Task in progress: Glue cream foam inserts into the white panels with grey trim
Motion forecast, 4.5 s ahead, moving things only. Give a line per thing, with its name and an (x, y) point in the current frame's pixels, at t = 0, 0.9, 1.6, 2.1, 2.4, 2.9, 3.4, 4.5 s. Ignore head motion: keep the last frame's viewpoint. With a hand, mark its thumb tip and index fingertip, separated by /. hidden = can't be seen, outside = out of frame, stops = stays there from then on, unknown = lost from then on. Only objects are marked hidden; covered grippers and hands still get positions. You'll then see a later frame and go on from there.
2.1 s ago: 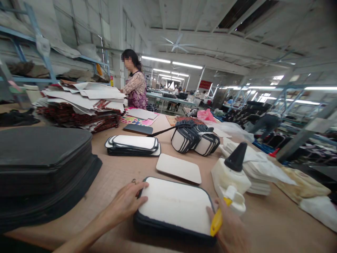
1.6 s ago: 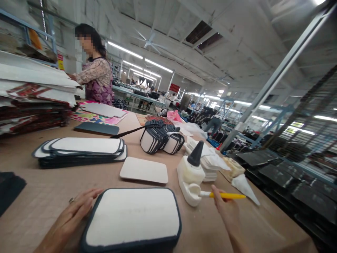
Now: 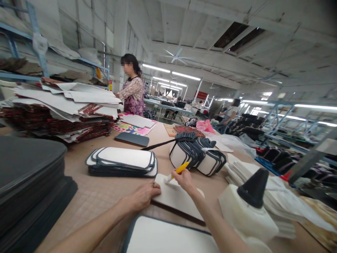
yellow glue brush: (178, 171) (214, 188) (208, 173) (207, 188) (242, 180) outside outside outside
cream foam insert: (178, 197) (180, 196) (183, 195) (179, 185) (187, 170) outside outside outside
left hand: (154, 196)/(159, 201) (154, 193)/(155, 197) (157, 193)/(154, 197) (156, 180)/(159, 182) (151, 152)/(154, 152) (144, 251)/(154, 222) outside/(149, 233) outside/(147, 231)
right hand: (172, 169)/(174, 174) (206, 188)/(207, 193) (202, 172)/(198, 171) (209, 195)/(198, 183) (223, 178)/(224, 162) outside/(250, 243) outside/(233, 243) outside/(233, 250)

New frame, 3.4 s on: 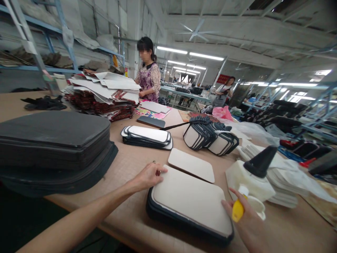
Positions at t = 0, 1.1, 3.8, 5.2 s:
cream foam insert: (192, 200) (191, 198) (172, 181) hidden
white panel with grey trim: (148, 134) (148, 134) (151, 124) (185, 195)
left hand: (162, 180)/(168, 173) (160, 179)/(167, 173) (163, 132)/(171, 128) (158, 216)/(169, 189)

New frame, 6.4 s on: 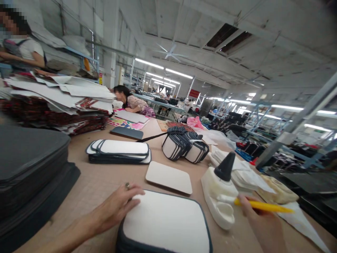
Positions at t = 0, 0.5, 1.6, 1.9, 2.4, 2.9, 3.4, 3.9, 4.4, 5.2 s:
yellow glue brush: (259, 205) (165, 154) (187, 163) (191, 161) (183, 173) (178, 176) (178, 177) (201, 165) (226, 157) (245, 165)
cream foam insert: (169, 177) hidden (169, 176) (170, 176) (166, 175) (164, 175) (165, 175) (171, 165) (186, 139) (203, 155)
cream foam insert: hidden hidden hidden hidden hidden hidden hidden (160, 178) (158, 196) (164, 167)
right hand: (235, 194)/(235, 198) (161, 154)/(161, 157) (184, 163)/(184, 167) (185, 161)/(186, 164) (177, 177)/(176, 173) (173, 181)/(171, 177) (172, 181)/(171, 178) (194, 167)/(194, 158) (213, 152)/(220, 142) (224, 161)/(232, 148)

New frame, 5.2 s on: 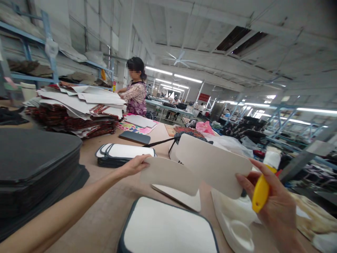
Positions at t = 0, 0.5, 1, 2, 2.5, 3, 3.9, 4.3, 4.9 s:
yellow glue brush: (264, 181) (270, 195) (254, 217) (229, 251) (230, 249) (230, 250) (230, 250) (228, 249) (213, 247)
cream foam insert: (213, 164) (212, 179) (196, 198) (174, 241) (171, 234) (171, 231) (175, 241) (174, 241) (142, 207)
cream foam insert: (170, 175) (173, 185) stops
left hand: (148, 167)/(151, 166) (155, 150)/(163, 155) (154, 184)/(157, 169) (139, 216)/(146, 206) (142, 215)/(148, 205) (143, 213)/(148, 204) (138, 220)/(146, 208) (132, 222)/(151, 207) (154, 227)/(169, 213)
right hand: (238, 174)/(247, 159) (243, 185)/(250, 164) unknown

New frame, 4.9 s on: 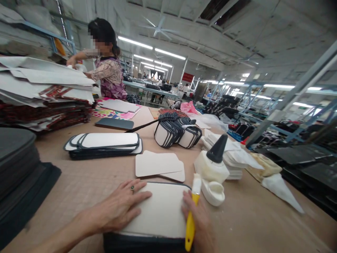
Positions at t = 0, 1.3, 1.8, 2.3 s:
white panel with grey trim: (109, 140) (104, 143) (98, 120) (148, 212)
left hand: (137, 210)/(152, 194) (117, 150)/(117, 138) (101, 123)/(107, 120) (148, 251)/(161, 203)

